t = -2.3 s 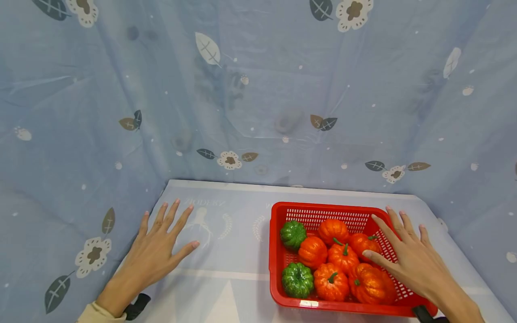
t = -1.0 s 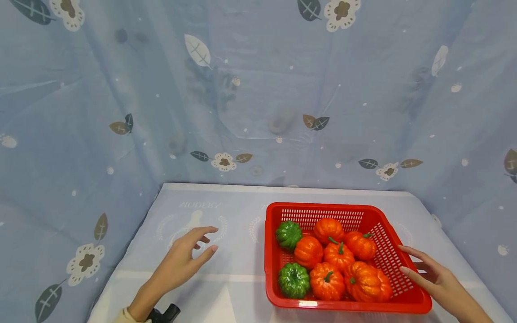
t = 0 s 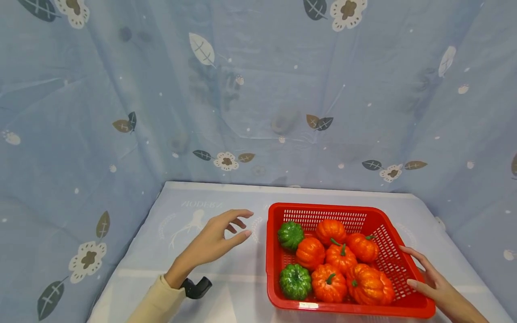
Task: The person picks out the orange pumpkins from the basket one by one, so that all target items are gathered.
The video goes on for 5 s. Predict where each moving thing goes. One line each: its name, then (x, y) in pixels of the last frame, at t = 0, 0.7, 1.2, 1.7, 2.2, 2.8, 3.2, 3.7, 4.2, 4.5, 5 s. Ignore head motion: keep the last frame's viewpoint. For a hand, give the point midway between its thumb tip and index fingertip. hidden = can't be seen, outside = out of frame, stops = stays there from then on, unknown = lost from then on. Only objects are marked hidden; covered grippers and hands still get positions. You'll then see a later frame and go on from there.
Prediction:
small orange pumpkin: (330, 233) (330, 233) (330, 233) (333, 233) (332, 235) (331, 236) (331, 236) (328, 229) (324, 217) (306, 213) (264, 208)
left hand: (250, 226) (311, 227) (331, 227) (333, 236) (330, 235) unknown

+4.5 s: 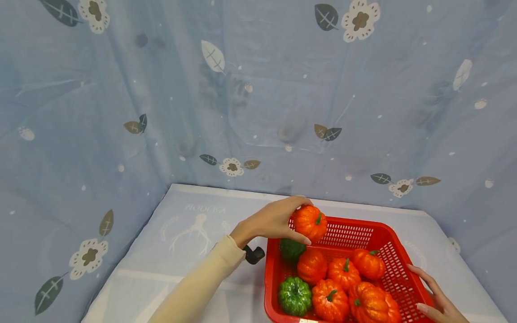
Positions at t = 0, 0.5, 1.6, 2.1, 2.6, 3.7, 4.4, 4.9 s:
small orange pumpkin: (309, 223) (267, 216) (218, 236) (209, 237) (198, 239) (192, 238) stops
left hand: (309, 226) (265, 217) (217, 236) (206, 237) (195, 238) (189, 239) (191, 217) (238, 215)

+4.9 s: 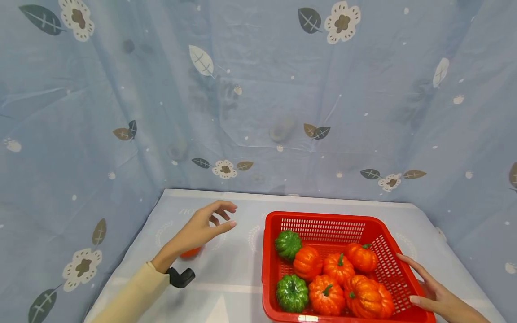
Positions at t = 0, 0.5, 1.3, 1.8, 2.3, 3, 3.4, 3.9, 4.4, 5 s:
small orange pumpkin: (308, 264) (308, 264) (308, 264) (309, 262) (312, 262) (321, 261) (311, 266) (317, 263) (324, 248) (295, 223)
left hand: (233, 217) (272, 218) (318, 244) (313, 263) (318, 264) (327, 258) (325, 269) (324, 268) (330, 252) (301, 224)

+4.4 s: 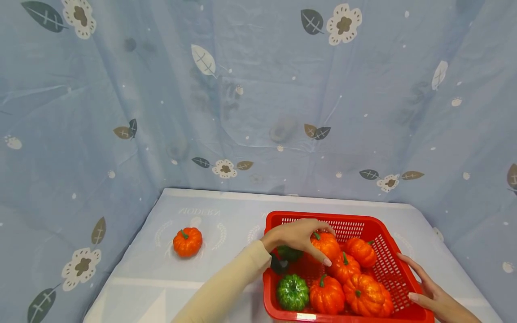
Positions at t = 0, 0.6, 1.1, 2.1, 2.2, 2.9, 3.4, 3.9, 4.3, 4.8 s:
small orange pumpkin: (324, 248) (296, 223) (272, 218) (227, 225) (223, 226) (213, 237) (210, 240) (205, 240) stops
left hand: (331, 252) (302, 223) (277, 217) (229, 224) (226, 225) (216, 237) (211, 240) (206, 240) (213, 237) (246, 216)

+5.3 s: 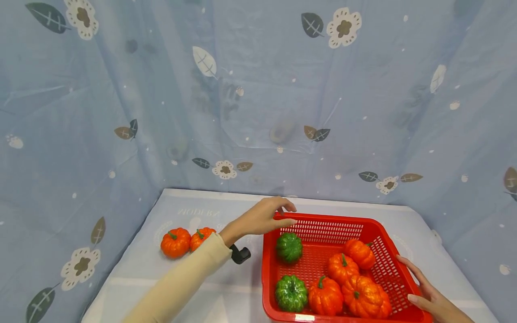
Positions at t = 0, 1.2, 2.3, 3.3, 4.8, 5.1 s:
small orange pumpkin: (359, 254) (361, 255) (365, 253) (346, 231) (261, 225) (248, 229)
left hand: (293, 219) (366, 250) (369, 253) (350, 233) (263, 223) (249, 229)

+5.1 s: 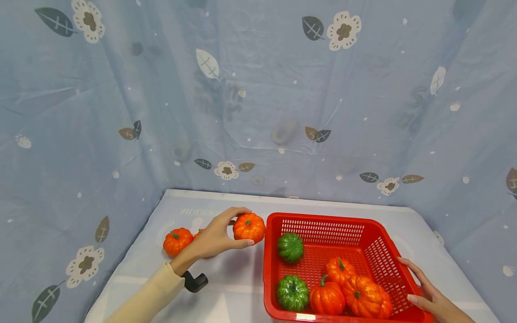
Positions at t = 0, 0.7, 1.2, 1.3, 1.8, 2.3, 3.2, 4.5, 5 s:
small orange pumpkin: (249, 229) (235, 240) stops
ribbed orange pumpkin: (364, 296) (364, 296) (364, 296) (364, 296) (364, 296) (364, 296) (364, 296) (369, 296) (368, 285)
left hand: (251, 228) (236, 240) (236, 242) (235, 242) (234, 242) (255, 228) (329, 254) (380, 299) (372, 288)

